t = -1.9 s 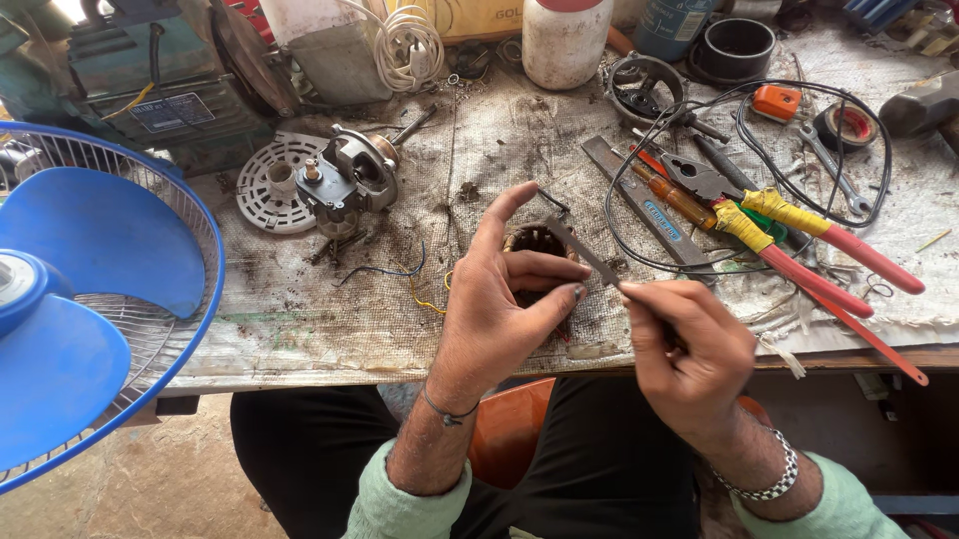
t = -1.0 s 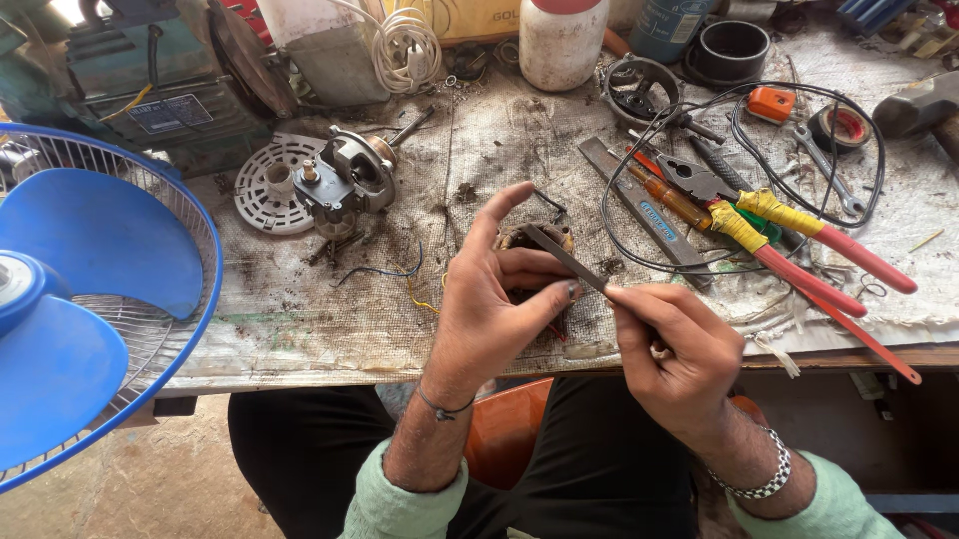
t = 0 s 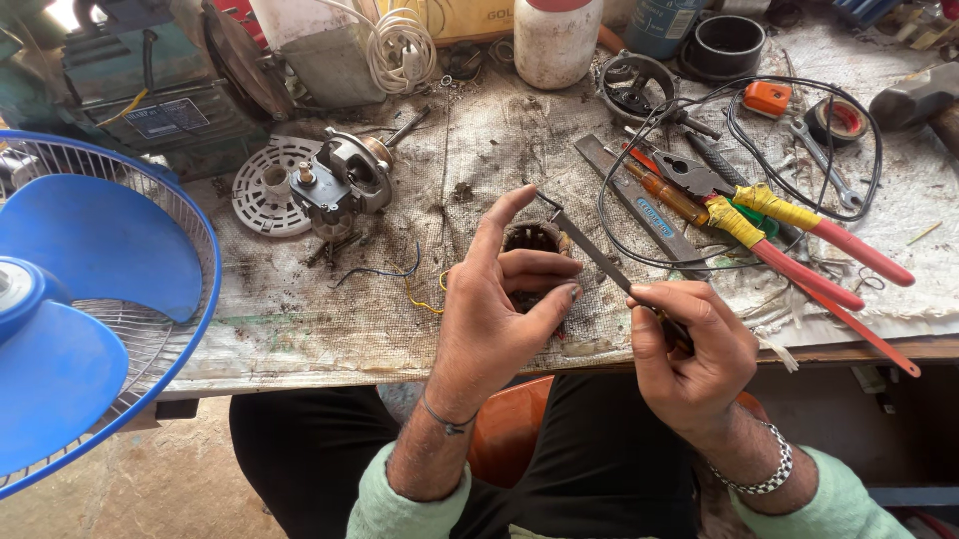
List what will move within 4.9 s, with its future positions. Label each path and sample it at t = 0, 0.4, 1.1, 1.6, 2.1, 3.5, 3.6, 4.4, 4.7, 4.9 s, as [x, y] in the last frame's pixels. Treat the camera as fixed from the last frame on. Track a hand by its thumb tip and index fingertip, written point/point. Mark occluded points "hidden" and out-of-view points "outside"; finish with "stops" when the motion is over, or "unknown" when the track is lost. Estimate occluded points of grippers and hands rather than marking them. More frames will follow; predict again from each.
thin flat metal blade tool: [602, 262] [597, 260] [592, 263] [576, 261] [572, 258] [580, 248] [579, 245] [574, 253] [589, 271] [584, 272]
right hand: [639, 305]/[644, 288] [636, 305]/[640, 291] [632, 301]/[631, 286] [619, 296]/[617, 279] [615, 296]/[615, 276] [620, 288]/[620, 268] [617, 290]/[619, 268] [614, 295]/[614, 271] [633, 304]/[635, 289] [632, 303]/[631, 287]

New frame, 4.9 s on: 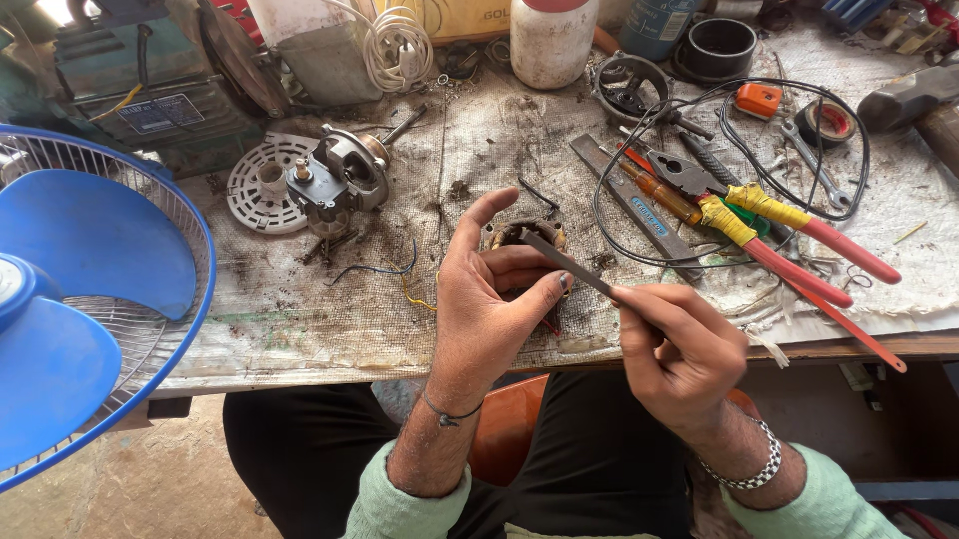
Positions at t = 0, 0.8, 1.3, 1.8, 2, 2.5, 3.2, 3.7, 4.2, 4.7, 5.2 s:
thin flat metal blade tool: [578, 271] [579, 257] [587, 258] [576, 251] [582, 248] [589, 250] [577, 237] [593, 240] [603, 220] [592, 220] [592, 220]
right hand: [626, 303]/[624, 287] [621, 293]/[618, 275] [625, 288]/[624, 268] [617, 287]/[613, 267] [622, 286]/[621, 265] [627, 282]/[626, 261] [615, 283]/[614, 258] [622, 287]/[627, 258] [627, 273]/[621, 229] [598, 276]/[582, 240] [598, 280]/[598, 255]

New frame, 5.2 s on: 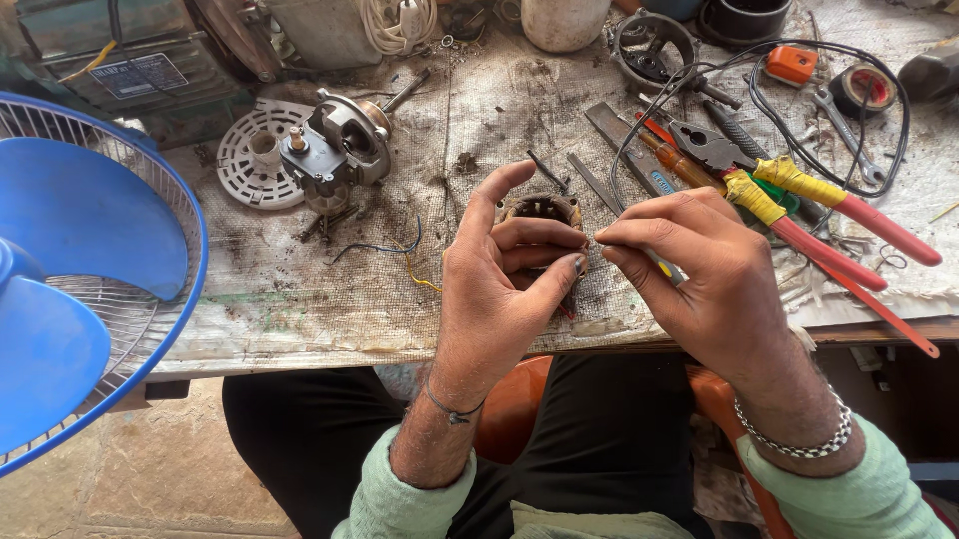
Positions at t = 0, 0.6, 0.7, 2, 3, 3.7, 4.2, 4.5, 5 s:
left hand: [573, 258]/[528, 168] [568, 260]/[525, 163] [568, 260]/[526, 163] [551, 254]/[544, 200] [565, 272]/[568, 238] [579, 273]/[585, 251] stops
right hand: [605, 255]/[605, 229] [593, 270]/[581, 228] [593, 269]/[578, 231] [614, 261]/[619, 242] [612, 264]/[613, 247] [609, 265]/[611, 250] [618, 263]/[609, 262] [618, 265]/[604, 271] [600, 254]/[617, 236]

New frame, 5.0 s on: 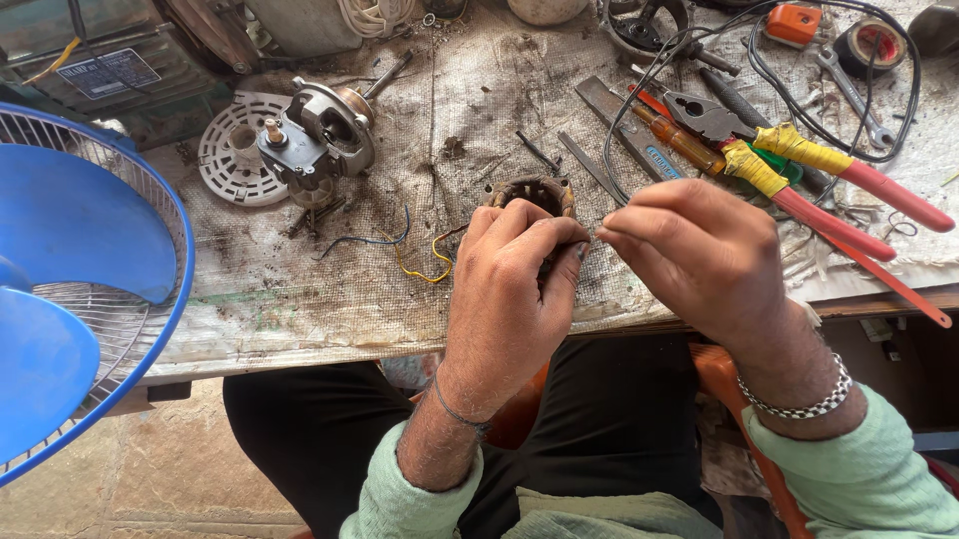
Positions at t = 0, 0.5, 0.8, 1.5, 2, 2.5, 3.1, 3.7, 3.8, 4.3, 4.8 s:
right hand: [596, 235]/[613, 216] [601, 248]/[603, 230] [599, 250]/[606, 231] [627, 231]/[610, 248] [602, 224]/[615, 205] [598, 243]/[602, 221] [600, 249]/[603, 226] [605, 249]/[611, 228] [604, 250]/[609, 228] [597, 248]/[606, 233] [610, 237]/[622, 225]

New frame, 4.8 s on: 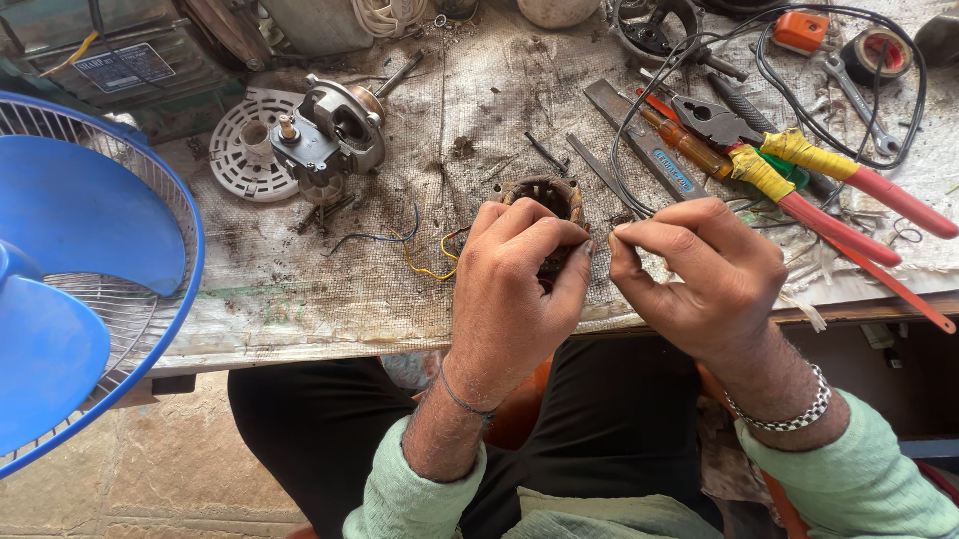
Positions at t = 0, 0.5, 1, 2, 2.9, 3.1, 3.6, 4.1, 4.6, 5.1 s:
left hand: [587, 252]/[581, 241] [585, 247]/[578, 230] [586, 250]/[586, 231] [587, 248]/[585, 229] [588, 248]/[585, 230] [586, 253]/[587, 233] [576, 239]/[573, 228] [577, 232]/[571, 220] [567, 258]/[572, 227] [571, 257]/[577, 222]
right hand: [615, 238]/[628, 226] [603, 246]/[612, 233] [605, 239]/[610, 226] [614, 233]/[620, 219] [620, 232]/[615, 210] [602, 242]/[602, 218] [614, 242]/[622, 231] [608, 255]/[614, 241] [621, 243]/[625, 231] [582, 265]/[587, 224]

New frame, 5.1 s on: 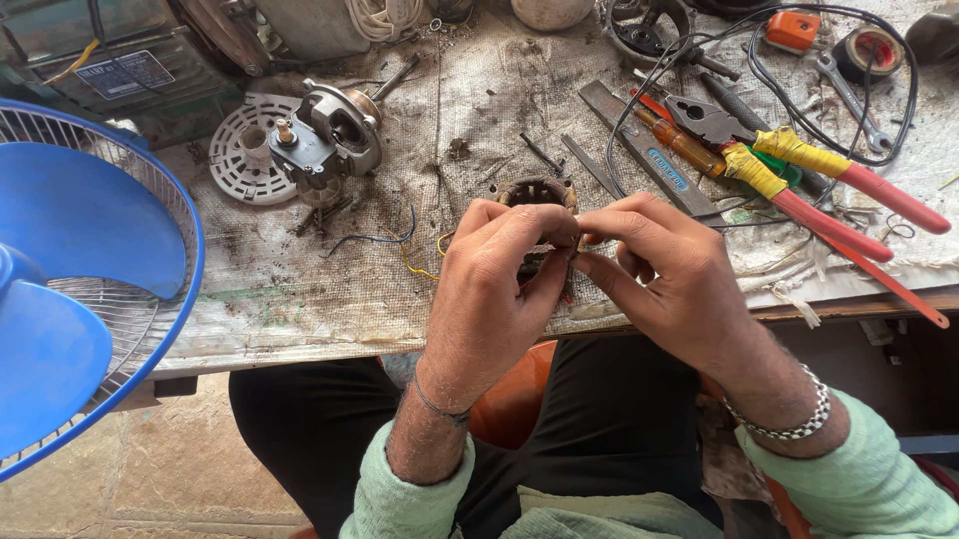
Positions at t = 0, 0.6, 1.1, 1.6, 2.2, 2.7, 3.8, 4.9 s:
left hand: [568, 257]/[573, 222] [577, 254]/[582, 213] [575, 257]/[588, 212] [573, 258]/[589, 198] [573, 250]/[586, 196] [578, 254]/[582, 239] stops
right hand: [579, 265]/[584, 224] [604, 258]/[605, 240] [612, 244]/[598, 234] [600, 247]/[592, 239] [595, 245]/[607, 229] [597, 246]/[607, 234] [597, 237]/[600, 218] [600, 238]/[601, 221]

